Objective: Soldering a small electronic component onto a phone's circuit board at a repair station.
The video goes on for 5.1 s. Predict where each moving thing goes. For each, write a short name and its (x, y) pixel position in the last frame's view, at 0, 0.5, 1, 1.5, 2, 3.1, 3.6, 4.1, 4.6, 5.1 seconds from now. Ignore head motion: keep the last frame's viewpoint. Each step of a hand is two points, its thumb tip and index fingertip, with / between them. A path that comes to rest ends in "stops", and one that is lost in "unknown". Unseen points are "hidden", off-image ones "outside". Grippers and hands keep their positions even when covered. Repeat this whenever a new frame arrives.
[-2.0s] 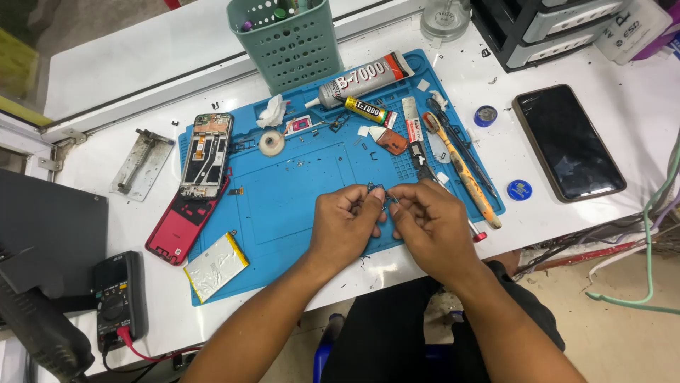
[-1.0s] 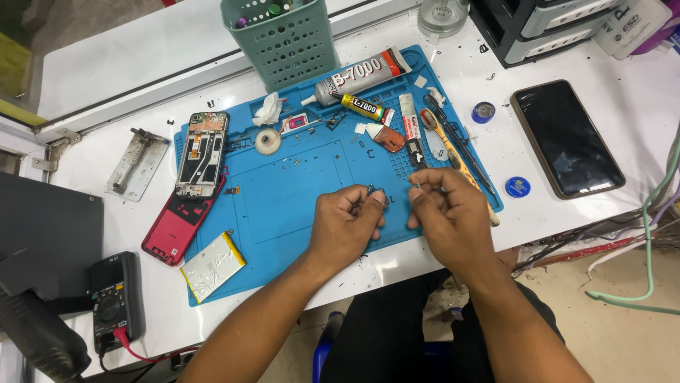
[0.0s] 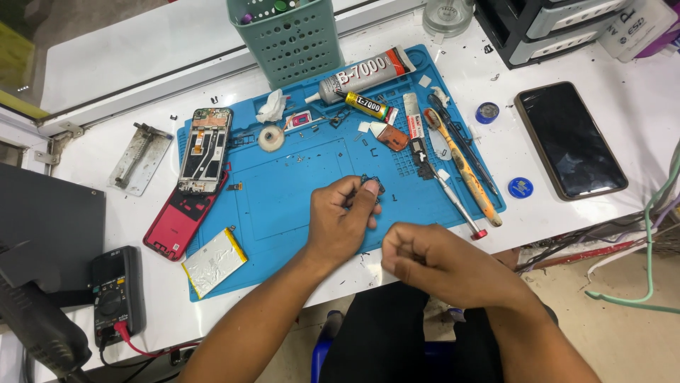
small phone circuit board: (372, 184) (370, 179) (370, 179) (364, 172) (343, 157) (342, 161) (378, 192) (389, 197) (390, 194) (371, 170)
metal tweezers: hidden hidden hidden hidden (394, 199) (389, 257) (423, 199) (426, 198) (434, 192) (460, 165)
left hand: (371, 180)/(379, 205) (372, 181)/(373, 204) (370, 177)/(378, 197) (364, 171)/(374, 191) (338, 158)/(352, 176) (334, 157)/(353, 171) (368, 178)/(383, 212) (380, 191)/(395, 197) (388, 201)/(395, 177) (372, 178)/(368, 158)
right hand: (388, 263)/(387, 273) (393, 318)/(388, 326) (390, 264)/(393, 280) (471, 227)/(456, 222) (398, 209)/(399, 193) (374, 278)/(375, 284) (405, 208)/(399, 199) (410, 205)/(401, 212) (419, 205)/(408, 212) (470, 184)/(476, 165)

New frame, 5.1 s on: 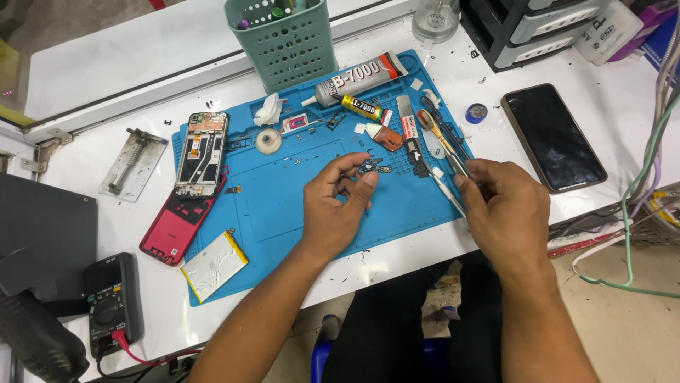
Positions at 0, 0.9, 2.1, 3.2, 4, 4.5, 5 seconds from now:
small phone circuit board: (371, 168) (380, 173) (394, 183) (398, 185) stops
metal tweezers: (455, 162) (438, 164) (429, 159) stops
left hand: (373, 175)/(367, 157) (382, 182)/(374, 162) (395, 193)/(389, 169) stops
right hand: (465, 179)/(469, 161) (450, 176)/(446, 159) (420, 188)/(415, 174) (425, 187)/(417, 176) (425, 188)/(417, 177) stops

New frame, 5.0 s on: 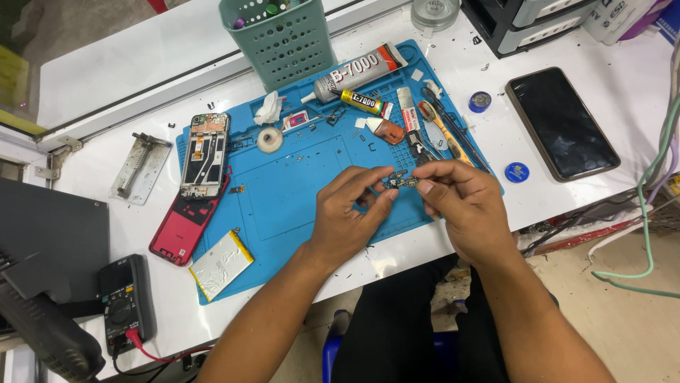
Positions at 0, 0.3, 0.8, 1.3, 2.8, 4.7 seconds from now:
small phone circuit board: (399, 181) (400, 182) (400, 183) (393, 195) (396, 198) (391, 200)
left hand: (395, 190)/(392, 167) (396, 191)/(392, 169) (399, 194)/(393, 173) (390, 198)/(385, 186) (391, 197)/(381, 189) outside
right hand: (426, 186)/(417, 176) (424, 186)/(416, 176) (426, 182)/(415, 173) (440, 186)/(436, 174) (431, 183)/(429, 177) (415, 193)/(416, 187)

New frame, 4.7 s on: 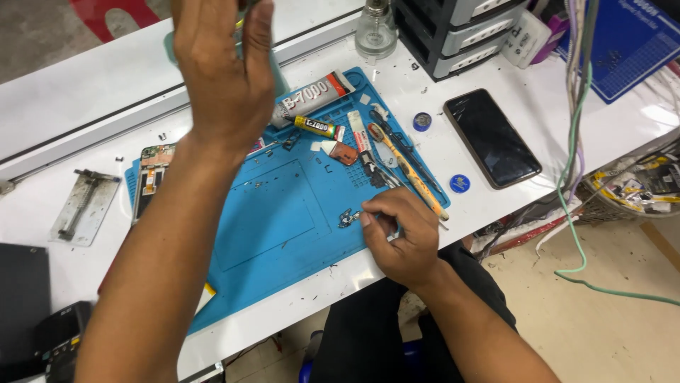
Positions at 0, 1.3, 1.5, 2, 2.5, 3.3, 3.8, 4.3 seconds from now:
flux syringe with teal plunger: hidden (436, 196) (432, 194) (418, 196) (417, 198) (420, 200) (424, 201) (428, 202)
left hand: (263, 6)/(263, 14) (364, 212)/(362, 194) (384, 234)/(378, 204) (394, 229)/(381, 209) (389, 224)/(384, 214) (394, 228)/(386, 217) (391, 227)/(386, 216) (387, 229)/(384, 216)
right hand: (365, 212)/(365, 207) (523, 179)/(446, 191) (512, 172)/(443, 195) (461, 169)/(419, 179) (460, 170)/(424, 186) (465, 167)/(431, 189) (474, 170)/(438, 187) (492, 173)/(451, 185)

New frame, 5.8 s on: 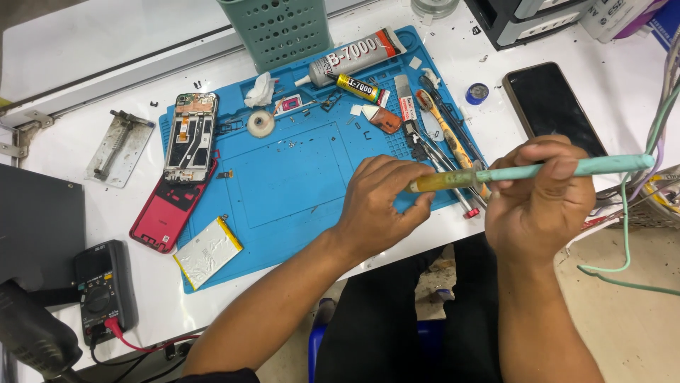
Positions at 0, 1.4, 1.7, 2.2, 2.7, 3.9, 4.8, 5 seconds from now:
flux syringe with teal plunger: (515, 172) (498, 168) (491, 169) (515, 171) (494, 161) (481, 163) (481, 172) (485, 174)
right hand: (565, 159)/(527, 158) (533, 145)/(503, 146) (509, 150)/(489, 148) (580, 148)/(547, 154) (531, 138)/(511, 142) (512, 145)/(489, 140) (595, 166)/(477, 181) (600, 154)/(504, 187)

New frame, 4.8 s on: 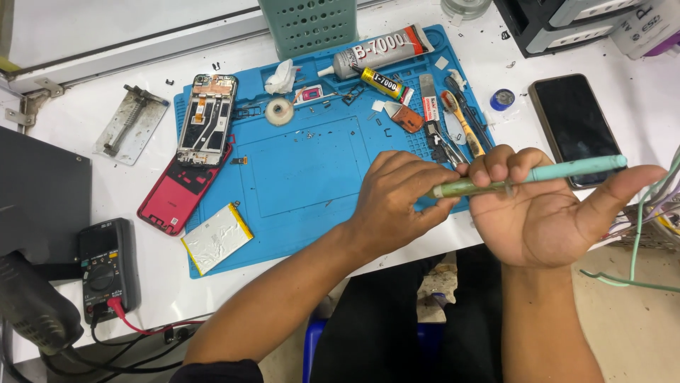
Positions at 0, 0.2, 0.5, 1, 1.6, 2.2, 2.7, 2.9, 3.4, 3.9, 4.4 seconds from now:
flux syringe with teal plunger: (518, 178) (523, 180) (526, 184) (524, 186) (512, 197) (508, 200) (512, 198) (512, 197) (506, 197) stops
left hand: (457, 192)/(453, 182) (465, 205)/(458, 182) (462, 205)/(448, 168) (423, 169)/(431, 157) (388, 137)/(397, 152) (402, 200)/(396, 181) (402, 202)/(400, 186) stops
right hand: (646, 181)/(520, 186) (652, 168)/(549, 194) (654, 169)/(561, 191) (647, 166)/(564, 201) (648, 200)/(538, 218) (625, 226)/(526, 218) (625, 217)/(526, 216) (626, 209)/(526, 215) (617, 204)/(522, 214) (613, 204)/(522, 213) (611, 204)/(519, 214)

